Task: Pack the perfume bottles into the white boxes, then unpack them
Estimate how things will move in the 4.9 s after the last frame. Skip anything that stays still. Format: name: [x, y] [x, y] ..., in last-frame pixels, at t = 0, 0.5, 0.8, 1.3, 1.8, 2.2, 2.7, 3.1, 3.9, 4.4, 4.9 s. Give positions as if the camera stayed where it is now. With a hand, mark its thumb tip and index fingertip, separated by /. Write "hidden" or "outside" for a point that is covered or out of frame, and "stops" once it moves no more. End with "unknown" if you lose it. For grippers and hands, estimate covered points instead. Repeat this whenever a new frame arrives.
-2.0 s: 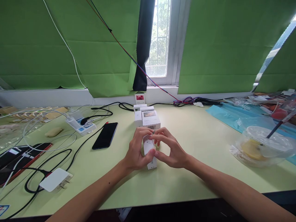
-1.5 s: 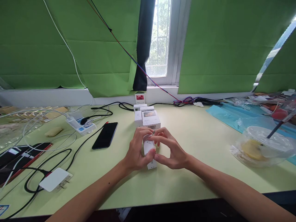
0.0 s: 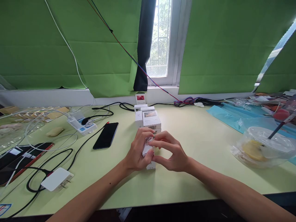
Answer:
white perfume box with white-flower picture: [149, 154] [150, 154] [150, 153] [149, 153] [149, 154] [149, 154] [149, 153] [149, 153] [151, 152] [165, 145] [170, 126]
left hand: [152, 149]/[155, 138] [152, 148]/[155, 139] [153, 149]/[155, 139] [154, 149]/[156, 139] [154, 149]/[157, 140] [153, 147]/[157, 143] [151, 146]/[154, 138] [150, 148]/[153, 137] [145, 148]/[149, 137] [141, 145]/[147, 138] [145, 145]/[152, 140]
right hand: [152, 157]/[148, 145] [152, 156]/[148, 147] [153, 155]/[148, 146] [153, 154]/[148, 146] [153, 154]/[148, 147] [151, 155]/[149, 152] [152, 156]/[151, 154] [151, 158]/[149, 144] [148, 160]/[148, 144] [163, 146]/[164, 132] [166, 125]/[170, 115]

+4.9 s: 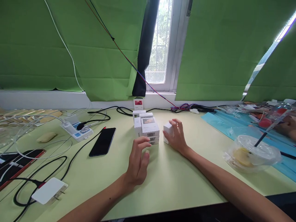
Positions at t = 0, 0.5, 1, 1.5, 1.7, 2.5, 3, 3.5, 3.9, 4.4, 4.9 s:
white perfume box with white-flower picture: [168, 132] [165, 127] [161, 125] [159, 126] [160, 126] [160, 126] [160, 126] [160, 126] [166, 130] [170, 143] [164, 149]
left hand: [145, 152]/[152, 147] [140, 143]/[145, 139] [134, 130]/[135, 129] [132, 129]/[136, 130] [130, 130]/[133, 130] [128, 136]/[131, 132] [128, 136]/[132, 133] [141, 142]/[143, 139] [153, 147]/[156, 148] [171, 138]/[168, 134] [157, 142]/[158, 139]
right hand: [165, 131]/[168, 121] [161, 131]/[165, 118] [159, 132]/[160, 116] [161, 139]/[162, 118] [168, 133]/[166, 118] [175, 131]/[172, 128] [175, 131]/[172, 127] [159, 135]/[161, 114] [164, 138]/[164, 120] [167, 155]/[171, 129] [165, 161]/[165, 135]

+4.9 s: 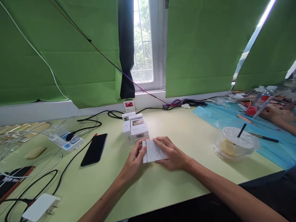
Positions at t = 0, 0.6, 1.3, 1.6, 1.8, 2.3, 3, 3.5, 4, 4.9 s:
white perfume box with white-flower picture: [154, 151] [156, 152] [156, 155] [156, 157] [158, 157] [154, 156] [167, 143] [161, 145] [158, 141] [173, 124]
white cardboard insert: hidden hidden hidden hidden hidden hidden [141, 157] [147, 160] [147, 160] [143, 156]
left hand: [146, 145]/[149, 141] [148, 152]/[149, 157] [148, 152]/[146, 157] [146, 157]/[148, 152] [148, 156]/[148, 160] unknown
right hand: [157, 162]/[154, 138] [159, 161]/[154, 142] [159, 163]/[152, 148] [160, 159]/[154, 150] [157, 143]/[156, 144] [163, 168]/[155, 144] [173, 153]/[169, 136] [166, 153]/[162, 138] [171, 139]/[172, 137] [183, 130]/[181, 132]

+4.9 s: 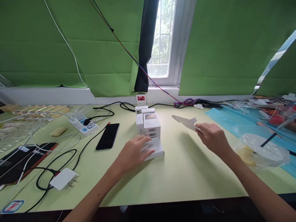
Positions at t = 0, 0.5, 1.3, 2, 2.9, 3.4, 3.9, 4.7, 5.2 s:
white perfume box with white-flower picture: [186, 122] [175, 129] [183, 140] stops
white perfume box with yellow-flower picture: [140, 123] [140, 123] [140, 123] [140, 123] [140, 123] [140, 123] [136, 125] [142, 165] [161, 161]
white cardboard insert: [153, 149] [149, 150] [135, 153] [148, 161] [176, 172] [184, 150] [172, 129] stops
round glass perfume bottle with silver cap: hidden [155, 150] [162, 149] [162, 140] [155, 141] stops
left hand: [153, 149]/[153, 141] [150, 143]/[150, 141] [136, 144]/[137, 142] [143, 170]/[147, 160] [171, 187]/[175, 171] [151, 140]/[152, 136] [138, 129]/[138, 115] [139, 174]/[138, 156] [150, 166]/[147, 166]
right hand: [197, 130]/[194, 131] [171, 143]/[171, 141] [159, 157]/[156, 147] [156, 145]/[160, 138] [170, 162]/[170, 154] [184, 146]/[189, 144] [179, 119]/[180, 120] [150, 173]/[141, 156] [164, 168]/[163, 159]

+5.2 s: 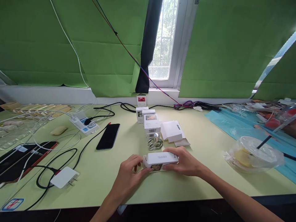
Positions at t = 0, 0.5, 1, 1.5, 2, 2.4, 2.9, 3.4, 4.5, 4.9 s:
white perfume box with yellow-flower picture: [160, 161] [167, 159] [165, 161] [164, 162] [168, 160] [182, 153] [161, 159] [160, 159] [172, 131] [173, 131]
white cardboard insert: hidden hidden hidden hidden [148, 160] [140, 159] [141, 155] [141, 155] [141, 155] [142, 157]
left hand: [150, 166]/[146, 167] [153, 167]/[159, 167] [152, 170]/[157, 160] [153, 167]/[155, 156] [143, 157]/[145, 156] [125, 155]/[127, 155] [149, 163]/[154, 156] [154, 168]/[151, 164] [126, 161]/[126, 163] [128, 161]/[127, 162]
right hand: [164, 168]/[163, 159] [169, 156]/[167, 149] [168, 159]/[166, 151] [170, 179]/[162, 150] [175, 176]/[169, 149] [185, 165]/[179, 144] [177, 178]/[168, 150] [179, 157]/[180, 145] [177, 140]/[174, 142] [173, 141]/[174, 144]

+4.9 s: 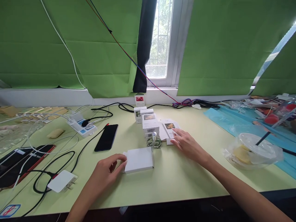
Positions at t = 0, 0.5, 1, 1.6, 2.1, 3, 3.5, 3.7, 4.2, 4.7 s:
white perfume box with yellow-flower picture: [172, 131] [172, 131] [183, 127] stops
white perfume box with green picture: [139, 114] [139, 114] [139, 114] [139, 114] [139, 114] [139, 114] [133, 120] [125, 131] stops
white cardboard insert: [139, 159] [138, 160] [137, 160] [154, 165] [176, 163] [193, 128] stops
round glass perfume bottle with silver cap: [154, 142] [154, 142] [154, 142] [154, 142] [154, 142] [154, 142] [154, 142] [154, 142] [154, 142] [147, 147]
round glass perfume bottle with gold cap: hidden hidden hidden [133, 165] [128, 152] [145, 146] [145, 146] [145, 146] [144, 147] [142, 151]
left hand: [126, 162]/[126, 164] [127, 163]/[129, 159] [132, 166]/[132, 167] [125, 166]/[125, 165] [120, 151]/[119, 150] [135, 115]/[136, 111] [131, 119]/[131, 115] [125, 129]/[122, 122] [148, 153]/[144, 141] [126, 132]/[124, 125]
right hand: [171, 140]/[173, 143] [169, 139]/[173, 140] [148, 169]/[144, 158] [167, 169]/[162, 163] [195, 161]/[188, 162] [171, 143]/[170, 144] [154, 149]/[151, 146] [157, 143]/[153, 132] [151, 147]/[152, 140] [143, 158]/[145, 143]

